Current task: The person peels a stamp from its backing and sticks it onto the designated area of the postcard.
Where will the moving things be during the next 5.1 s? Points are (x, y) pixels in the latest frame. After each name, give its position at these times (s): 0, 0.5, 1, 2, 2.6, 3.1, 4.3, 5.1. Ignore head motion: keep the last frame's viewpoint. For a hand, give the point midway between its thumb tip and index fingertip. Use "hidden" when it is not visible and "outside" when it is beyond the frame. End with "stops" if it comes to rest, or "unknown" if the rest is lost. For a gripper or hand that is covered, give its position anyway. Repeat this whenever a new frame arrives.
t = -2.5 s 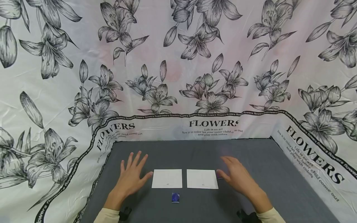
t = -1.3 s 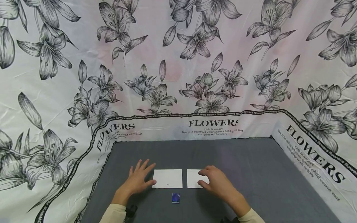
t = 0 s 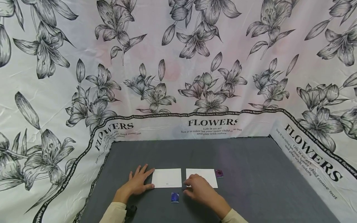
right hand: (188, 188) (182, 194) (180, 196) (181, 197) (179, 196) (178, 194) (177, 189) (177, 186)

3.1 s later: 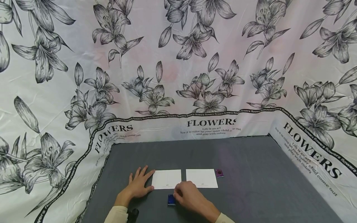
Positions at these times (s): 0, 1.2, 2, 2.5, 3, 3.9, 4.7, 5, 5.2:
blue postage stamp: (171, 200) (170, 196) (171, 192) (170, 190) (171, 188) (169, 188) (170, 184) stops
left hand: (157, 177) (157, 176) (161, 176) (167, 179) (171, 185) (172, 185) (172, 179) stops
right hand: (177, 194) (177, 190) (177, 186) (176, 184) stops

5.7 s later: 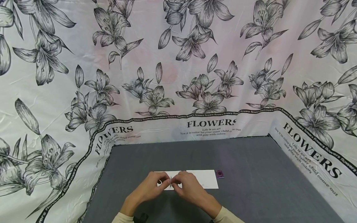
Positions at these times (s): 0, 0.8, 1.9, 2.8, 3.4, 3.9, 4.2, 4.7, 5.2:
white stamp backing paper: hidden hidden (173, 183) (173, 189) (170, 198) (171, 206) stops
right hand: (175, 182) (174, 183) (178, 182) (179, 187) (177, 197) (178, 204) (178, 204) (179, 200) (180, 190)

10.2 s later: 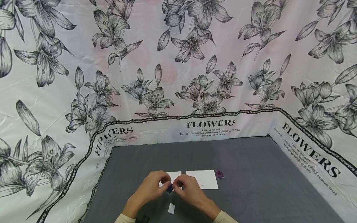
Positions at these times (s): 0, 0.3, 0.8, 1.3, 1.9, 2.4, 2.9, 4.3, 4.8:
blue postage stamp: (170, 188) (169, 187) (169, 184) (171, 182) (174, 175) (176, 172) (176, 173) stops
left hand: (173, 181) (173, 181) (173, 178) (173, 178) (174, 172) (176, 168) (177, 170) stops
right hand: (177, 185) (177, 183) (177, 180) (178, 178) (180, 172) (182, 169) (182, 170) stops

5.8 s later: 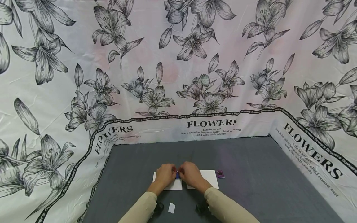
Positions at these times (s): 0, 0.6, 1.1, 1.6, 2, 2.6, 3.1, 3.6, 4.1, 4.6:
left hand: (178, 171) (180, 173) (179, 174) (179, 174) (178, 174) (178, 174) (178, 174) (176, 170) (179, 165) (185, 169)
right hand: (183, 173) (182, 174) (182, 174) (183, 174) (183, 175) (183, 175) (184, 175) (189, 170) (198, 162) (208, 160)

